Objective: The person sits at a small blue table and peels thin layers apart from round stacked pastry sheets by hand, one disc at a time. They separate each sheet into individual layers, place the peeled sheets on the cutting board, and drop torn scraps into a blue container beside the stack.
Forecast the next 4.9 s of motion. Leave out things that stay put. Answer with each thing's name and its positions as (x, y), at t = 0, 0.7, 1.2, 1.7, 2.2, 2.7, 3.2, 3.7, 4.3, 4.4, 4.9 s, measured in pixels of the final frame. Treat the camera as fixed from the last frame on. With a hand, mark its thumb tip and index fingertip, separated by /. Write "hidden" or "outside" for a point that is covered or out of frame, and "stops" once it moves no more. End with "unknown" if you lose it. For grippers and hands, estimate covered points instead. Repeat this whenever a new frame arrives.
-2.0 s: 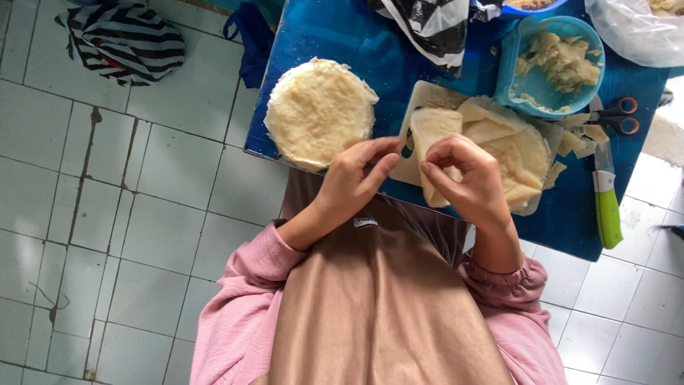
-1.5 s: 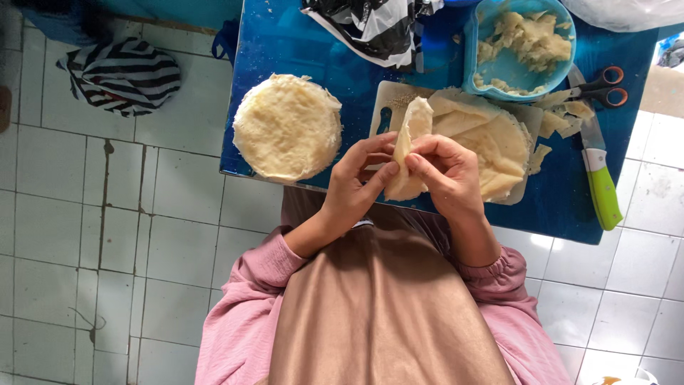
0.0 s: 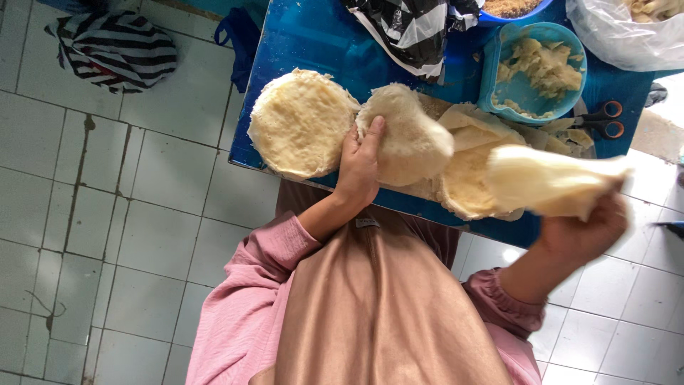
thin round pastry sheet: (556, 182) (319, 152) (290, 124) (298, 123) (298, 123) (298, 123) (298, 123) (298, 123) hidden hidden hidden
thin round pastry sheet: hidden hidden hidden hidden hidden (433, 164) (615, 147) (333, 145) (307, 123) (305, 128) (305, 128)
thin round pastry sheet: (406, 135) (384, 158) (384, 158) (384, 158) (398, 142) (407, 170) (411, 170) (402, 170) stops
left hand: (383, 120)/(390, 106) (295, 143)/(295, 135) (270, 100)/(263, 93) (315, 146)/(314, 143) (384, 171)/(388, 170) (383, 173)/(384, 163) (388, 157)/(386, 142) (316, 147)/(322, 129) (276, 119)/(258, 99) (267, 123)/(245, 100) (398, 186)/(399, 157)
right hand: (612, 195)/(621, 169) (357, 116)/(355, 106) (320, 75)/(323, 77) (379, 162)/(385, 157) (394, 188)/(398, 183) (468, 134)/(461, 135) (681, 128)/(663, 109) (374, 109)/(367, 96) (338, 99)/(341, 86) (357, 136)/(368, 121) (406, 163)/(405, 163)

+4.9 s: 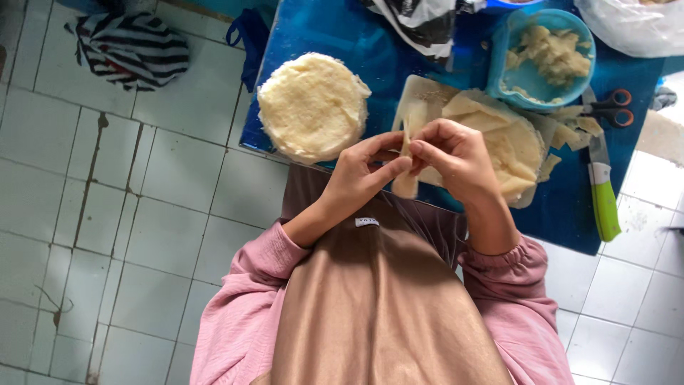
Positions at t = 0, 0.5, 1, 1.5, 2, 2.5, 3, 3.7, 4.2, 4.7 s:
thin round pastry sheet: hidden hidden hidden hidden (463, 142) (572, 147) (376, 165) (317, 100) (312, 94) (312, 94)
thin round pastry sheet: (408, 152) (410, 151) (411, 153) (417, 146) (410, 152) (426, 137) (412, 143) (392, 152) (379, 129) (326, 51)
left hand: (406, 162)/(407, 135) (403, 146)/(407, 149) (412, 154)/(410, 149) (414, 160)/(414, 156) (376, 138)/(380, 132) (384, 131)/(382, 119) (365, 131)/(374, 107) (286, 99)/(277, 82) (371, 155)/(358, 117) (299, 87)/(296, 80)
right hand: (414, 141)/(413, 141) (407, 172)/(414, 163) (420, 159)/(420, 153) (416, 171)/(429, 151) (512, 129)/(499, 121) (638, 145)/(632, 122) (412, 145)/(413, 130) (332, 75)/(344, 54) (386, 138)/(398, 121) (376, 89)/(373, 89)

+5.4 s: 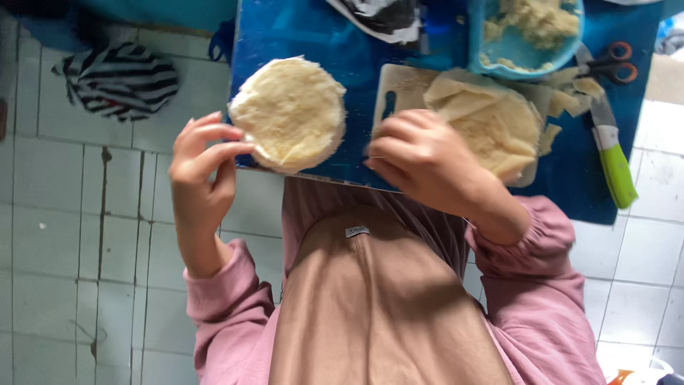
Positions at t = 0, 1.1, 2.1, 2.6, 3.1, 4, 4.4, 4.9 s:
crumpled pile of pastry sheets: (489, 123) (461, 125) (550, 124) (531, 145) stops
round stack of pastry sheets: hidden (454, 143) (451, 129) (453, 122) (450, 119) (422, 147) (440, 136) (446, 128)
thin round pastry sheet: hidden hidden hidden hidden hidden (460, 122) (631, 120) (407, 120)
left hand: (234, 156)/(250, 148) (420, 107)/(426, 98) (385, 122)/(393, 106) (398, 145)/(401, 131) (402, 144)/(409, 133) (381, 135)/(395, 125) (386, 123)/(386, 96) (345, 132)/(388, 110)
right hand: (372, 167)/(378, 157) (449, 96)/(451, 93) (492, 146)/(519, 130) (425, 153)/(430, 147) (425, 150)/(433, 122) (515, 109)/(504, 108) outside (409, 165)/(408, 148)

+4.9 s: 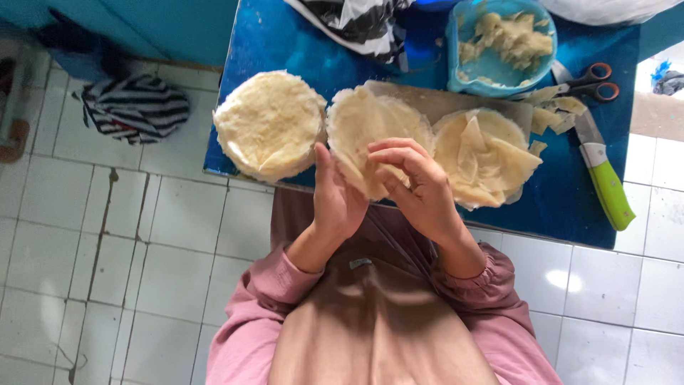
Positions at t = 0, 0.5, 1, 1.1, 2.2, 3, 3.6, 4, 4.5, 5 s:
thin round pastry sheet: (374, 134) (368, 138) (362, 138) (362, 139) (394, 159) (460, 128) (382, 143) (385, 145) (385, 146) (399, 158)
left hand: (316, 146)/(361, 127) (344, 151)/(357, 122) (326, 157)/(363, 146) (325, 164)/(366, 148) (357, 164)/(360, 162) (390, 151)/(385, 123) (342, 158)/(376, 125) (347, 153)/(393, 154) (352, 172)/(401, 159) (384, 182)/(371, 150)
right hand: (373, 176)/(371, 158) (393, 156)/(389, 163) (352, 191)/(355, 176) (358, 184)/(359, 175) (422, 139)/(406, 132) (501, 125)/(494, 127) (372, 190)/(384, 162) (371, 182)/(375, 169) (371, 200)/(379, 180) (404, 184)/(409, 179)

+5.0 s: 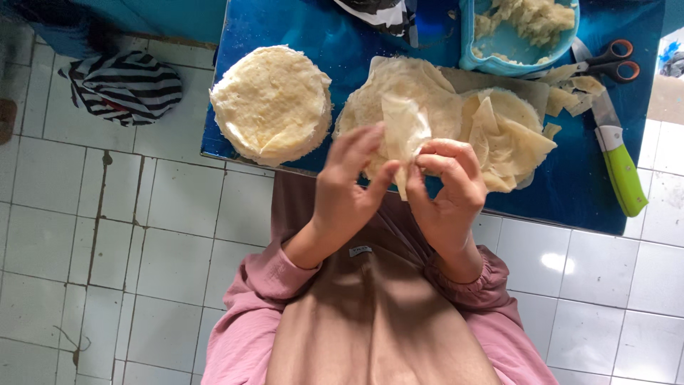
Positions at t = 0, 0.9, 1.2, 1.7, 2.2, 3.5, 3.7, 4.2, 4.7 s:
thin round pastry sheet: (406, 137) (394, 150) (398, 134) (406, 153) (383, 151) (192, 150) (267, 135) (275, 97) (269, 104)
left hand: (391, 163)/(377, 129) (363, 161)/(366, 154) (366, 137)/(380, 135) (381, 144)/(389, 126) (367, 114)/(371, 108) (156, 124)/(169, 121) (224, 95)/(227, 89) (220, 57)/(211, 46) (323, 121)/(321, 110)
right hand: (411, 165)/(417, 160) (422, 144)/(422, 143) (418, 144)/(418, 140) (417, 128)/(417, 118) (420, 103)/(407, 101) (235, 153)/(213, 73) (258, 102)/(247, 74) (273, 51)/(281, 37) (384, 129)/(395, 128)

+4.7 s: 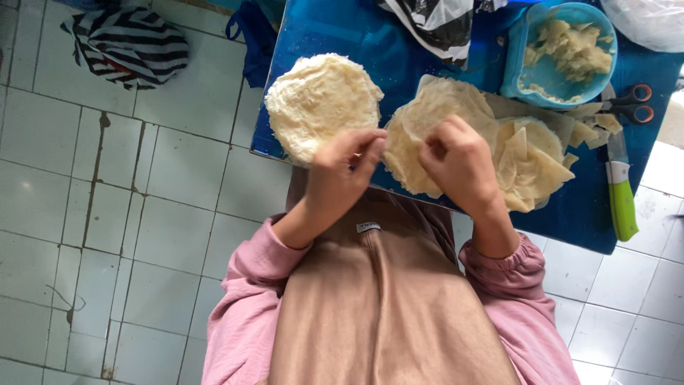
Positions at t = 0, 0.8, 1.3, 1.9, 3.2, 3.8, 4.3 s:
thin round pastry sheet: (419, 144) (439, 158) (427, 152) (424, 151) (417, 144) (420, 147) (414, 153)
left hand: (381, 143)/(381, 133) (427, 162)/(413, 115) (410, 151)/(417, 127) (432, 175)/(424, 161) (409, 170)/(414, 166) (418, 178)/(413, 160) (420, 182)/(411, 164)
right hand: (423, 147)/(432, 146) (467, 173)/(461, 162) (448, 162)/(461, 146) (452, 169)/(447, 166) (432, 182)/(436, 173) (432, 180)/(442, 176) (437, 181)/(444, 177)

